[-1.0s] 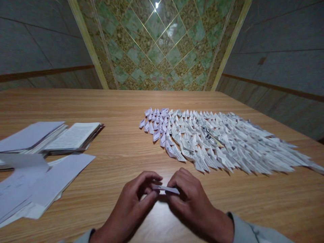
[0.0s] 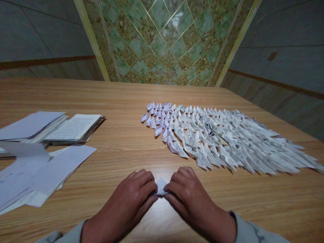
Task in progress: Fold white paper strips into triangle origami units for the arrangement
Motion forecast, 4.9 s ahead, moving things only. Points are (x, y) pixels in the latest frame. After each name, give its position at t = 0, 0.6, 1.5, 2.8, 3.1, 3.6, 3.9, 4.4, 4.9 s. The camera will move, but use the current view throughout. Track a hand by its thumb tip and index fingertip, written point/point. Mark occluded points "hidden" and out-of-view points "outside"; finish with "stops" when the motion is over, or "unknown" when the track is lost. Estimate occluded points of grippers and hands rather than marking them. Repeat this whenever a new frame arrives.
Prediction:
left hand: (156, 195)/(153, 201) (156, 187)/(154, 194) (154, 184)/(150, 191) (161, 185)/(160, 174) (164, 190)/(165, 195) (163, 191)/(167, 201) (163, 186)/(161, 194) (161, 180)/(160, 193) (162, 185)/(162, 198)
right hand: (164, 193)/(165, 195) (168, 190)/(170, 194) (168, 185)/(172, 187) (166, 184)/(170, 187) (169, 182)/(171, 188) (161, 190)/(165, 191) (164, 188)/(170, 194) (161, 189)/(169, 188) (160, 191)/(168, 197)

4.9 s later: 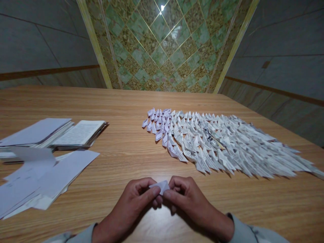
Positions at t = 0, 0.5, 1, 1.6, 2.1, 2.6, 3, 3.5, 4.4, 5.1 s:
folded white origami paper: (161, 187) (162, 186) (163, 183) (162, 181) (165, 174) (165, 177) (167, 181) stops
left hand: (163, 187)/(162, 201) (164, 189)/(164, 202) (161, 183)/(165, 200) (164, 183)/(164, 195) (167, 181)/(168, 166) (167, 180)/(169, 171) (172, 189)/(175, 173) (171, 190)/(175, 174) stops
right hand: (160, 193)/(168, 200) (161, 192)/(166, 203) (165, 187)/(175, 199) (163, 188)/(167, 198) (169, 181)/(169, 196) (170, 181)/(169, 178) (166, 184)/(165, 180) (164, 188)/(162, 183) (168, 184)/(164, 183) (167, 183)/(165, 184)

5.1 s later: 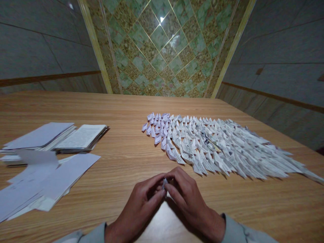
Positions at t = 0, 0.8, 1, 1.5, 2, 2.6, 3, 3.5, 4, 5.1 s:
folded white origami paper: (165, 184) (164, 181) (164, 181) (160, 182) (160, 183) (159, 188) (162, 185) (161, 183) (164, 185) (164, 185)
left hand: (167, 190)/(172, 174) (162, 186)/(168, 175) (161, 185)/(166, 172) (158, 187)/(164, 169) (159, 189)/(164, 168) (157, 190)/(164, 168) (157, 181)/(163, 174) (165, 185)/(166, 190) (160, 180)/(163, 183) (168, 188)/(165, 194)
right hand: (166, 184)/(163, 185) (167, 184)/(161, 178) (169, 184)/(163, 183) (167, 187)/(161, 189) (166, 187)/(160, 187) (162, 184)/(161, 188) (165, 181)/(166, 188) (163, 182)/(164, 187) (167, 177)/(167, 183) (163, 182)/(167, 188)

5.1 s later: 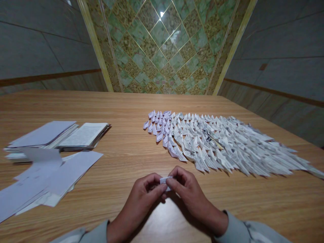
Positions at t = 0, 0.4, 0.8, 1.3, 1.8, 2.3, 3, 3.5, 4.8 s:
folded white origami paper: (166, 182) (168, 184) (170, 191) (165, 180) (164, 181) (166, 188) (165, 187) (165, 190) (165, 178)
left hand: (170, 185)/(168, 191) (172, 190)/(169, 200) (171, 193)/(169, 207) (169, 185)/(167, 193) (169, 184)/(168, 190) (171, 191)/(169, 197) (167, 183)/(167, 188) (165, 182)/(165, 194) (155, 174)/(154, 176)

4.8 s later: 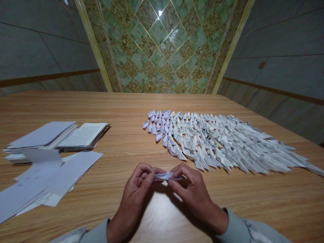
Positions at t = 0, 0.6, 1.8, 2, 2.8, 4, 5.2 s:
folded white origami paper: (165, 177) (166, 178) (164, 180) (163, 178) (154, 169) (149, 136) hidden
left hand: (155, 173)/(154, 175) (161, 178)/(157, 173) (163, 175)/(161, 186) (160, 170)/(158, 179) (149, 159)/(149, 167) (134, 151)/(134, 145) (136, 153)/(138, 148)
right hand: (169, 180)/(172, 184) (165, 184)/(167, 178) (163, 183)/(170, 190) (165, 180)/(169, 188) (167, 175)/(160, 175) (148, 144)/(146, 147) (153, 138)/(152, 139)

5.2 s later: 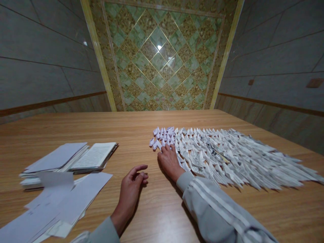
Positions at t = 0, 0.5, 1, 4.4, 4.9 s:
white paper strip: (57, 181) (57, 181) (57, 181) hidden (177, 219)
right hand: (160, 156)/(159, 157) (147, 153)/(145, 149) (151, 150)/(151, 144) (183, 206)/(176, 182) (191, 212)/(189, 215)

